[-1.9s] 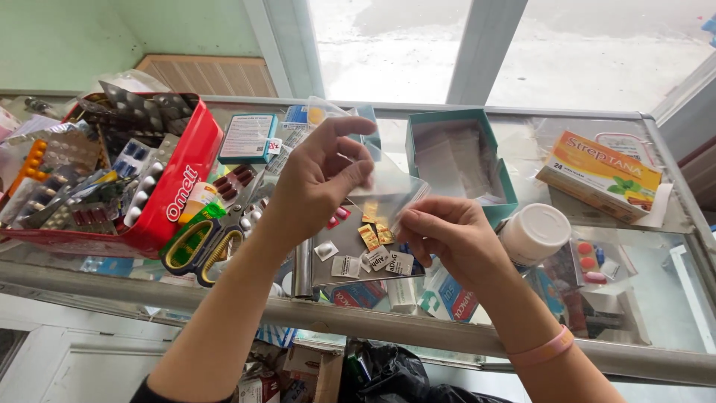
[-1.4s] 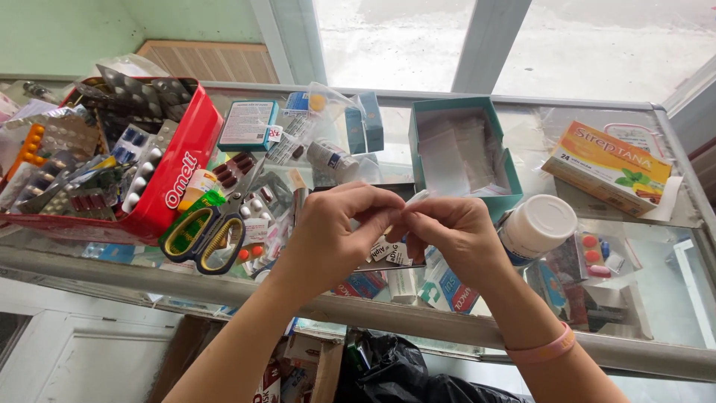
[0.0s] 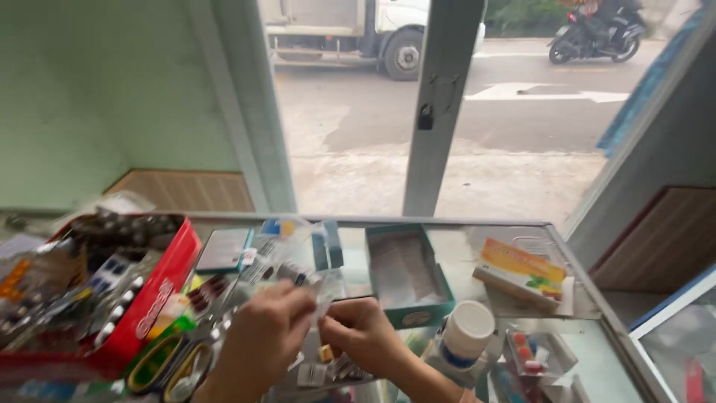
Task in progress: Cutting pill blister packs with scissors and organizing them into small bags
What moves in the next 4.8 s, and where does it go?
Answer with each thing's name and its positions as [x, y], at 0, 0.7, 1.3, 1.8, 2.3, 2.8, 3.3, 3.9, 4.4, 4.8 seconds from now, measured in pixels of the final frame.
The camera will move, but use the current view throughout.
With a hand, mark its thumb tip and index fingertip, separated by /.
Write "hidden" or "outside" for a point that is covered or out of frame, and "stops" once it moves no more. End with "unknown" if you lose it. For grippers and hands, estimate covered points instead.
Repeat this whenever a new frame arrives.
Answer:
small clear zip bag: [323, 300] [357, 294] [352, 299] [349, 315] [342, 318] [351, 314] [366, 293] [366, 296] [359, 297] [349, 309]
gold blister piece: [319, 336] [319, 336] [319, 336] [319, 336] [319, 336] [319, 336] hidden hidden [309, 298] hidden
left hand: [316, 317]/[311, 316] [308, 329]/[313, 323] [296, 324]/[298, 319] [303, 326]/[298, 323] [311, 326]/[307, 325] [335, 308]/[344, 299] [347, 349]/[341, 347] [345, 357]/[342, 358] [327, 285]/[329, 287] [347, 284]/[351, 282]
right hand: [327, 323]/[336, 345] [332, 315]/[330, 296] [332, 320]/[326, 294] [329, 331]/[321, 310] [327, 337]/[320, 318] [330, 334]/[320, 310] [340, 303]/[342, 282] [339, 305]/[340, 285] [339, 307]/[336, 290] [327, 328]/[327, 323]

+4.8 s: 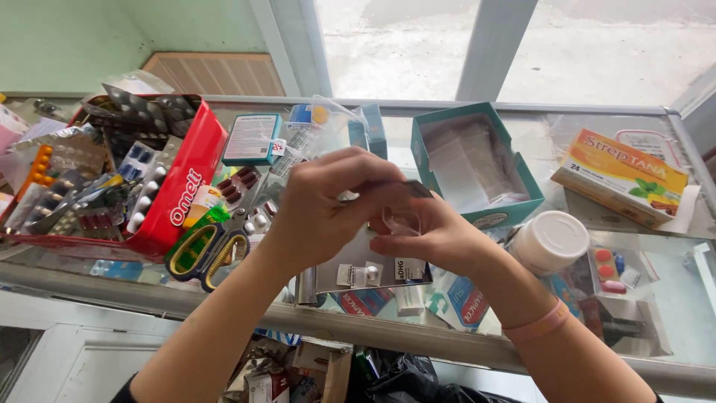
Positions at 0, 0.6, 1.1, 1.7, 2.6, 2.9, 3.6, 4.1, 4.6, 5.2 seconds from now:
small clear zip bag: [402, 222] [453, 190] [446, 196] [409, 226] [383, 237] [456, 260] [624, 294] stops
small clear zip bag: hidden hidden hidden hidden hidden hidden hidden [453, 215] [354, 202] [372, 197]
left hand: [403, 191]/[409, 188] [398, 239]/[416, 241] [410, 259]/[412, 254] [386, 216]/[388, 204] [376, 238]/[367, 247] [403, 270]/[396, 289] [469, 237]/[459, 221] [443, 179]/[455, 186] [354, 205]/[361, 194] [364, 195]/[372, 182]
right hand: [372, 241]/[372, 235] [421, 181]/[432, 152] [412, 187]/[420, 159] [379, 241]/[373, 217] [392, 233]/[382, 219] [501, 236]/[494, 232] [714, 255]/[706, 247] [478, 218]/[481, 193] [363, 203]/[355, 200] [371, 195]/[365, 203]

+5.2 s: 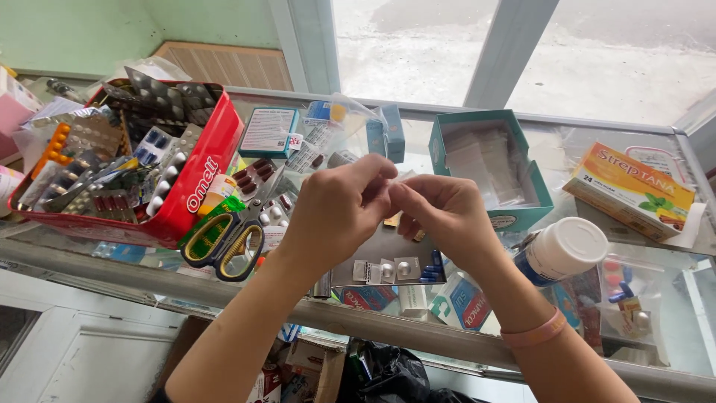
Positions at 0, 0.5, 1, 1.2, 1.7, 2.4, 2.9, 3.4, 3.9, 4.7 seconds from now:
small clear zip bag: [397, 193] [401, 204] [441, 192] [447, 190] [438, 185] [421, 210] [425, 197] [432, 194] [430, 192] [447, 184]
left hand: [391, 190]/[399, 178] [386, 195]/[399, 204] [387, 192]/[400, 189] [369, 219]/[361, 212] [407, 223]/[390, 214] [408, 210]/[424, 202] [370, 274]/[362, 261] [416, 267]/[405, 260] [415, 268]/[409, 266] [413, 244]/[418, 244]
right hand: [396, 191]/[387, 199] [411, 189]/[416, 220] [400, 200]/[402, 188] [402, 204]/[413, 176] [402, 200]/[418, 176] [389, 228]/[386, 204] [395, 214]/[396, 192] [401, 210]/[399, 187] [405, 206]/[403, 186] [411, 193]/[419, 171]

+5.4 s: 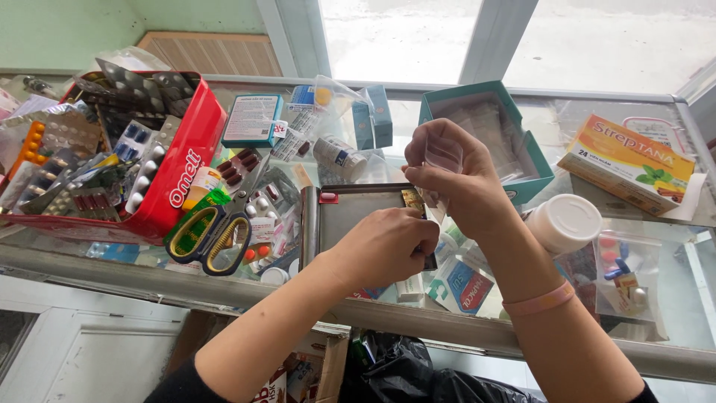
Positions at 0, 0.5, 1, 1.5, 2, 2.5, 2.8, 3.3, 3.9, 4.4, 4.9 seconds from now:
small clear zip bag: [440, 174] [405, 197] [412, 202] [376, 219] [600, 203] [608, 263] stops
small clear zip bag: hidden hidden hidden hidden hidden hidden hidden hidden [480, 157] [480, 158] [429, 136]
left hand: [418, 256]/[422, 253] [384, 193]/[388, 185] [395, 209]/[395, 202] [373, 189]/[370, 190] [458, 172]/[448, 188] [499, 155]/[465, 156] [474, 156]/[475, 139] [506, 142]/[494, 146] [501, 136]/[478, 139] [482, 129]/[459, 142] [428, 161]/[436, 149]
right hand: [403, 168]/[411, 144] [378, 217]/[374, 194] [379, 226]/[378, 201] [387, 184]/[381, 173] [667, 162]/[674, 156] outside [606, 153]/[621, 132] [532, 140]/[554, 102] [565, 136]/[608, 89] [501, 126]/[503, 97] [445, 160]/[439, 163]

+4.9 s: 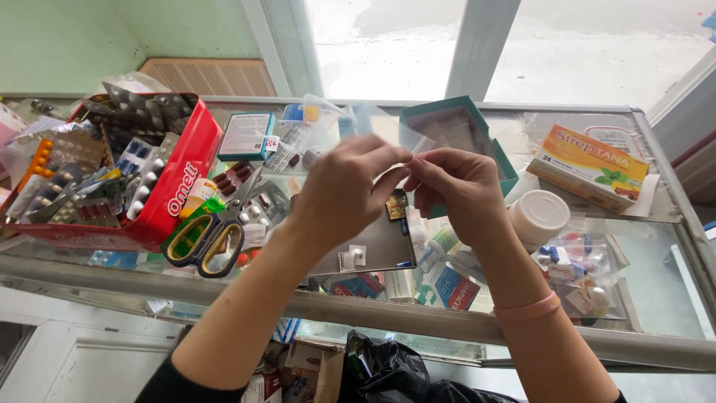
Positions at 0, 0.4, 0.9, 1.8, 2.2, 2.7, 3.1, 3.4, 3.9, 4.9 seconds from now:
small clear zip bag: [401, 143] [394, 180] [394, 181] [392, 184] [406, 185] [413, 218] [426, 186] [421, 191] [407, 199] [398, 213]
left hand: [400, 165]/[406, 154] [385, 176]/[396, 169] [384, 178]/[394, 172] [385, 182]/[384, 187] [390, 210]/[391, 201] [403, 233]/[399, 224] [355, 257]/[358, 237] [356, 264]/[345, 251] [344, 265]/[345, 256] [385, 217]/[407, 203]
right hand: [416, 164]/[412, 168] [401, 183]/[391, 184] [392, 188]/[381, 189] [392, 179]/[381, 198] [406, 183]/[417, 211] [392, 246]/[360, 203] [393, 204]/[386, 180] [389, 208]/[384, 184] [380, 216]/[373, 194] [374, 234]/[368, 217]

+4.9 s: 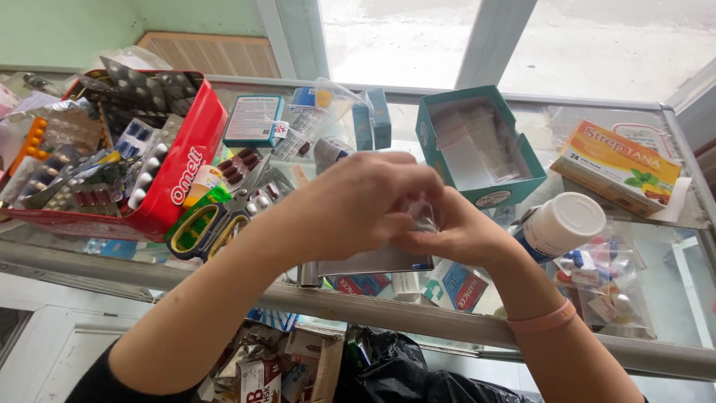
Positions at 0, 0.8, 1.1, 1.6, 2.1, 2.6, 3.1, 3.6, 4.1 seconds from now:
small clear zip bag: [421, 215] [477, 187] [456, 185] [438, 194] [453, 203] [475, 184] [452, 190] [400, 234] [425, 225]
metal pill counting tray: [367, 237] [367, 237] [367, 237] [367, 237] [367, 237] [369, 230] [341, 230] [293, 250] [260, 214]
pink capsule: [328, 199] [328, 199] [328, 199] [328, 199] [328, 199] [328, 199] [341, 241] [357, 229] hidden
gold blister piece: hidden [399, 203] [400, 201] [415, 199] [441, 195] hidden hidden hidden hidden
blue capsule: [421, 266] [421, 266] [421, 266] [421, 266] [421, 266] [421, 266] [399, 248] [392, 228] hidden
blue capsule: [425, 226] [425, 226] [425, 226] [425, 226] [425, 226] [425, 226] [407, 205] [398, 221] hidden
left hand: [409, 221]/[434, 207] [393, 208]/[387, 201] [393, 208]/[379, 206] [389, 180]/[393, 171] [359, 251]/[368, 172] [367, 293]/[371, 197] [298, 305]/[322, 193] [229, 323]/[300, 185] [192, 300]/[270, 147]
right hand: [395, 237]/[387, 218] [425, 208]/[422, 181] [415, 202]/[415, 174] [405, 211]/[408, 192] [422, 226]/[416, 200] [460, 199]/[451, 164] [411, 197]/[421, 174] [371, 249]/[366, 222] [393, 242]/[386, 207]

